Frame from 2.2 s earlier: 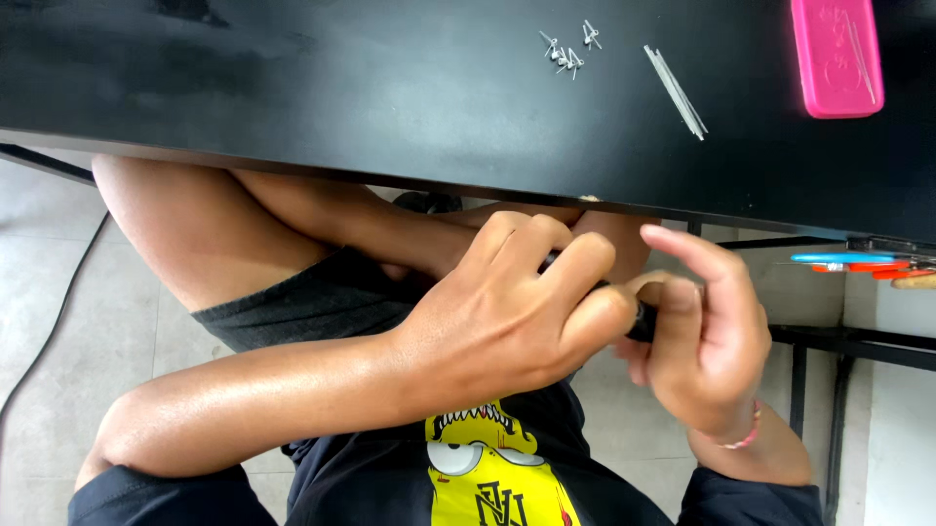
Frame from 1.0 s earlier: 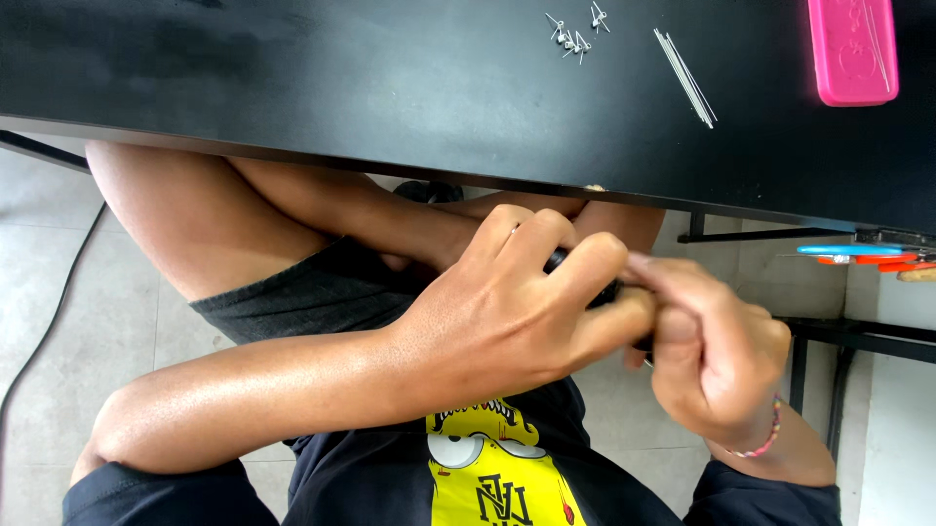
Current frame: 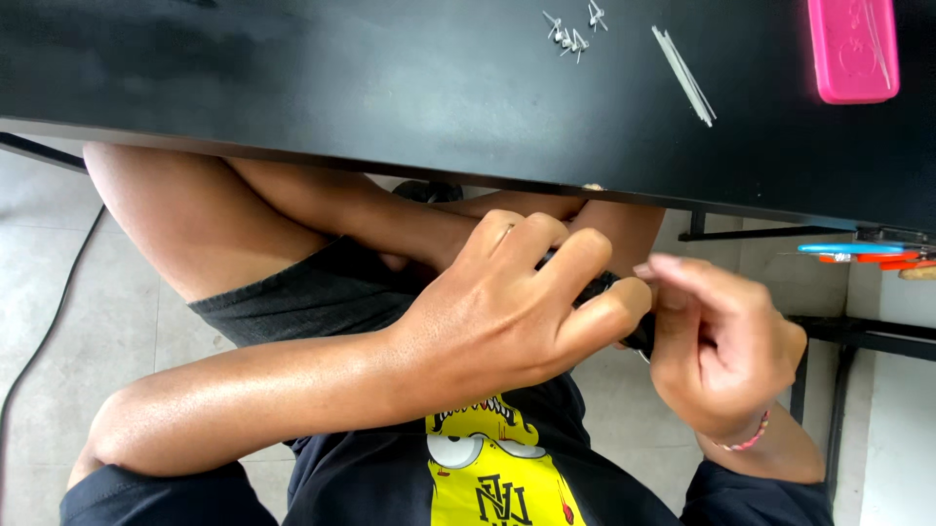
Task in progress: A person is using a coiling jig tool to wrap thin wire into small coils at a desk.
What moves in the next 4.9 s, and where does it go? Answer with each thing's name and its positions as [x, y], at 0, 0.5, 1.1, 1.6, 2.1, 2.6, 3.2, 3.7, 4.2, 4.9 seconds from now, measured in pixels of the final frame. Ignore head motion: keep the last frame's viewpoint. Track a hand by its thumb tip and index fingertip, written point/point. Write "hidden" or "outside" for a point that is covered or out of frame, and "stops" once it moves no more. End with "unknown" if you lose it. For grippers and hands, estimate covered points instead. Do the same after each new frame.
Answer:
black coiling jig with metal rod: [582, 281] [586, 287] [579, 277] [579, 270] [565, 274] [569, 288] [550, 237] [553, 152] [556, 65] [639, 362]
black coiling jig winding cap: [642, 330] [651, 320] [659, 317] [647, 305] [648, 316] [640, 304] hidden hidden [746, 116] [705, 377]
small wire coil: hidden hidden hidden hidden [628, 313] [595, 296] [595, 244] [552, 20] hidden hidden
left hand: [582, 261]/[616, 282] [583, 276]/[609, 302] [577, 254]/[635, 267] [593, 257]/[585, 291] [640, 379]/[667, 316] [576, 318]/[590, 267] [586, 248]/[591, 244] [528, 26]/outside [577, 117]/[601, 36] [621, 336]/[622, 328]
right hand: [678, 277]/[669, 260] [697, 303]/[664, 262] [618, 321]/[678, 273] [636, 308]/[621, 256] [690, 311]/[630, 249] [621, 317]/[600, 278] [646, 288]/[619, 258] [714, 84]/[712, 100] [715, 79]/[706, 105] [755, 350]/[735, 344]

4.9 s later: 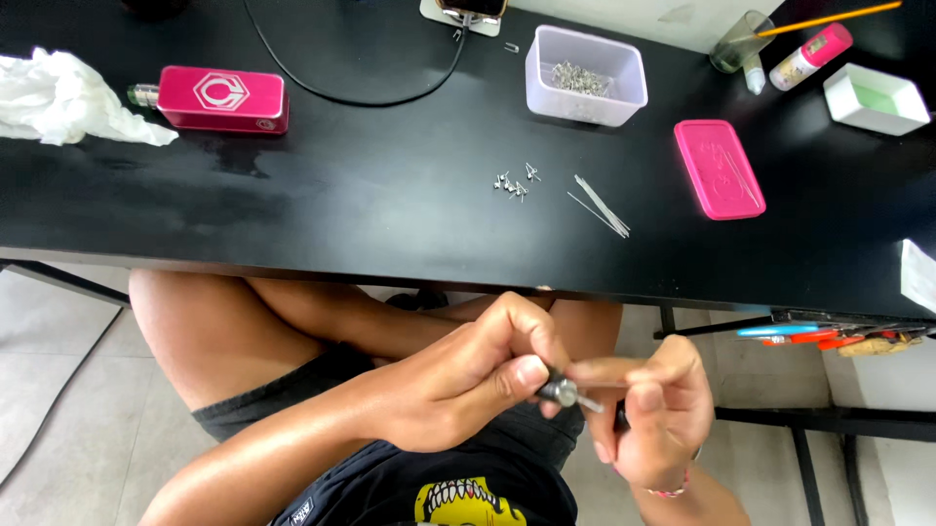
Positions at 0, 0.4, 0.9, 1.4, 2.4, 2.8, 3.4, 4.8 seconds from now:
black coiling jig with metal rod: [553, 389] [554, 406] [555, 399] [553, 348] [541, 353] [537, 349] [527, 339] [526, 352]
black coiling jig winding cap: [622, 416] [625, 396] [628, 373] [632, 352] [593, 368] [590, 372] [597, 381] [594, 403]
thin silver wire piece: hidden [592, 421] [587, 423] [592, 308] hidden hidden hidden hidden
left hand: [534, 367]/[545, 372] [536, 381]/[543, 380] [552, 408]/[593, 408] [558, 361]/[580, 338] [562, 371]/[567, 345] [537, 331]/[562, 336] [531, 324]/[559, 321] [561, 350]/[552, 370]
right hand: [648, 390]/[638, 390] [635, 431]/[627, 427] [619, 440]/[618, 433] [646, 362]/[636, 343] [594, 364]/[592, 356] [601, 348]/[569, 389] [572, 369]/[587, 372] [610, 360]/[585, 331]

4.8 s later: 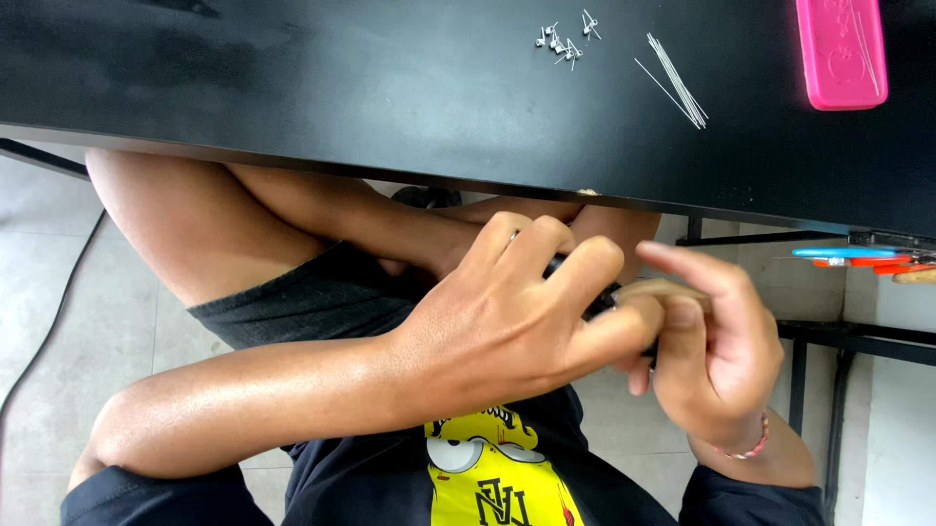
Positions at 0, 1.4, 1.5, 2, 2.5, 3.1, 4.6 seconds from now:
black coiling jig with metal rod: [573, 283] [569, 277] [570, 280] [560, 265] [575, 281] hidden hidden
black coiling jig winding cap: [648, 345] [647, 320] [642, 331] [639, 311] [655, 325] [648, 316] hidden
thin silver wire piece: [664, 89] [664, 89] [664, 89] [664, 89] [664, 89] [664, 89] [691, 95]
left hand: [625, 285]/[608, 311] [604, 274]/[609, 283] [631, 290]/[591, 315] [583, 259]/[577, 293] [583, 266]/[602, 282] [610, 310]/[640, 277] [508, 38]/[532, 2]
right hand: [681, 295]/[645, 253] [659, 307]/[626, 241] [661, 330]/[606, 251] [643, 320]/[677, 262] [628, 329]/[642, 262] [644, 334]/[656, 265] [703, 92]/[708, 102]

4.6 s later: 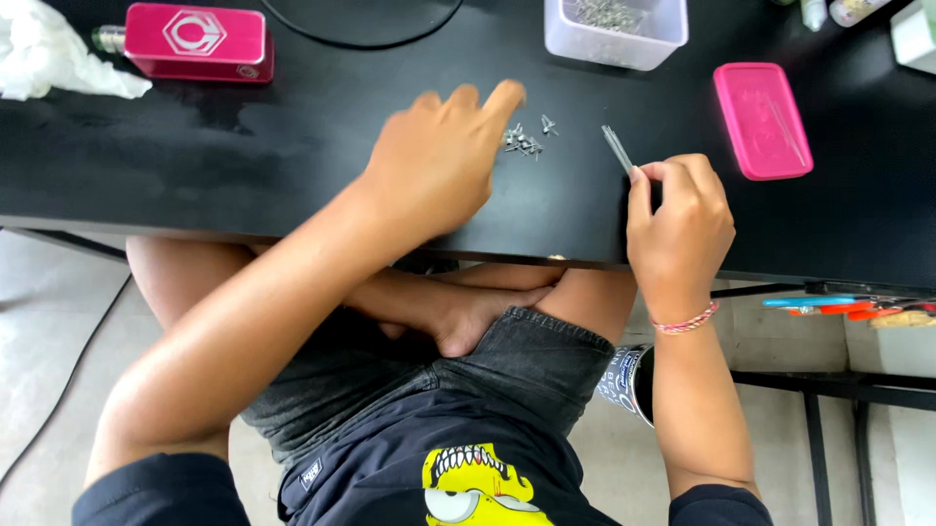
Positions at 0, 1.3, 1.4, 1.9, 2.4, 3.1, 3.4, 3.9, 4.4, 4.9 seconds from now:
black coiling jig with metal rod: hidden [558, 392] [562, 391] [566, 371] [558, 338] [538, 331] [532, 324] [541, 326] [534, 323] [538, 336]
black coiling jig winding cap: hidden hidden hidden hidden [646, 347] [612, 342] [598, 346] [611, 355] [602, 366] [599, 378]
thin silver wire piece: [635, 175] [599, 402] [599, 399] [602, 377] [607, 294] [583, 277] [585, 294] [588, 321] hidden hidden
left hand: [480, 142]/[496, 117] [548, 364]/[543, 361] [551, 364]/[547, 362] [556, 371]/[597, 365] [569, 356]/[590, 327] [552, 331]/[577, 318] [568, 334]/[566, 325] [550, 311]/[555, 325] [555, 321]/[548, 350] [593, 348]/[557, 349]
right hand: [643, 173]/[648, 181] [649, 414]/[636, 413] [648, 418]/[644, 414] [637, 363]/[635, 397] [639, 365]/[650, 340] [582, 358]/[614, 321] [584, 294]/[596, 375] [593, 357]/[604, 347] [624, 324]/[597, 294] [616, 366]/[573, 308]

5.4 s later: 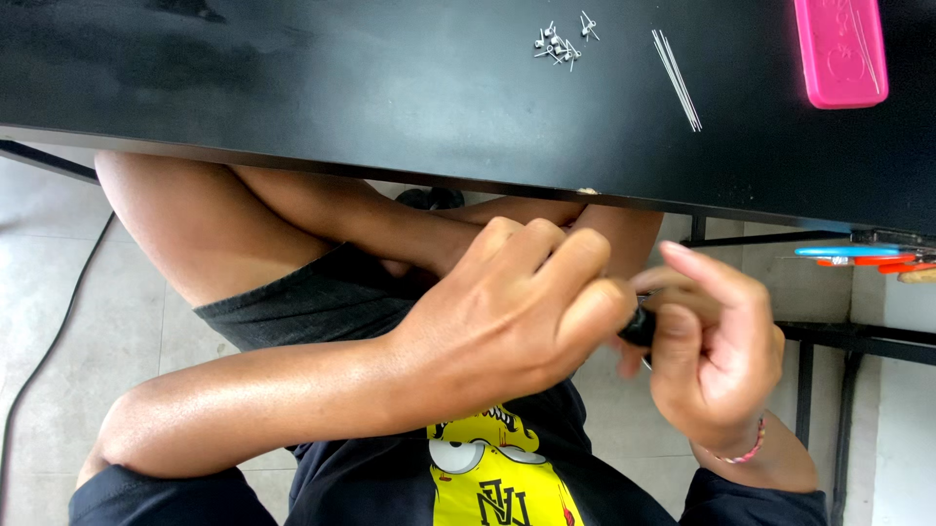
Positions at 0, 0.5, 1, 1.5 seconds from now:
left hand: [618, 291]/[578, 312] [622, 284]/[608, 289] [596, 278]/[570, 296] [578, 265]/[609, 274]
right hand: [675, 308]/[674, 254] [663, 325]/[625, 244] [647, 319]/[682, 255] [640, 323]/[635, 245]

